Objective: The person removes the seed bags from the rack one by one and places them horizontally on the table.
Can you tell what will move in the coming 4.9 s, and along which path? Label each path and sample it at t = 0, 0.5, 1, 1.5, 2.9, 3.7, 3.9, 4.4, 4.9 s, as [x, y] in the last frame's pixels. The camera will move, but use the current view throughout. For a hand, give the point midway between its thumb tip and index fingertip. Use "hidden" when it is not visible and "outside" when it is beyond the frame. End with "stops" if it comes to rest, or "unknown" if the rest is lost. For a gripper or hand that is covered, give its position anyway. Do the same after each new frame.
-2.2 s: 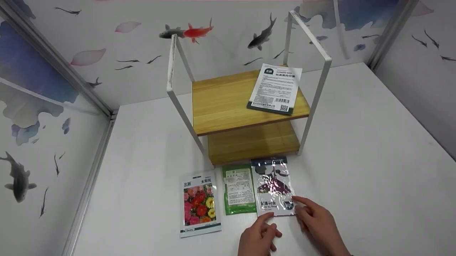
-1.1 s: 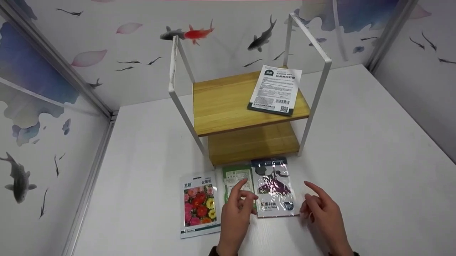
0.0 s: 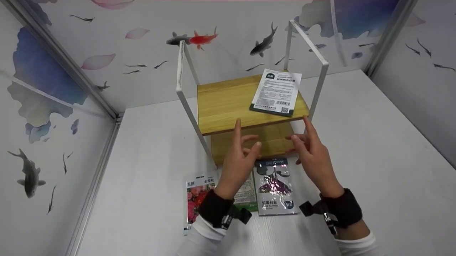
white seed packet with printed text and dark green band: [276, 92] [276, 92] [277, 91] [274, 92] [274, 106] [277, 126] [277, 130] [281, 143] [282, 153]
left hand: [253, 132] [257, 118] [260, 119] [263, 121] [267, 140] [267, 145] [268, 151] [274, 166] [275, 178]
right hand: [300, 128] [299, 112] [291, 102] [293, 107] [298, 117] [304, 138] [305, 143] [311, 157] [313, 169]

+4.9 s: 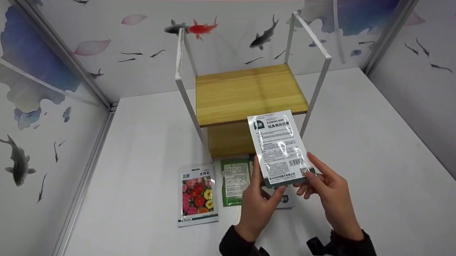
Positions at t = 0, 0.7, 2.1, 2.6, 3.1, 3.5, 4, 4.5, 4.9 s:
white seed packet with printed text and dark green band: [280, 147] [282, 161] [301, 173] [304, 176] [305, 179] [304, 181] stops
left hand: [272, 172] [273, 183] [293, 194] stops
right hand: [310, 163] [309, 175] [324, 187] [328, 189] [329, 192] [327, 194] stops

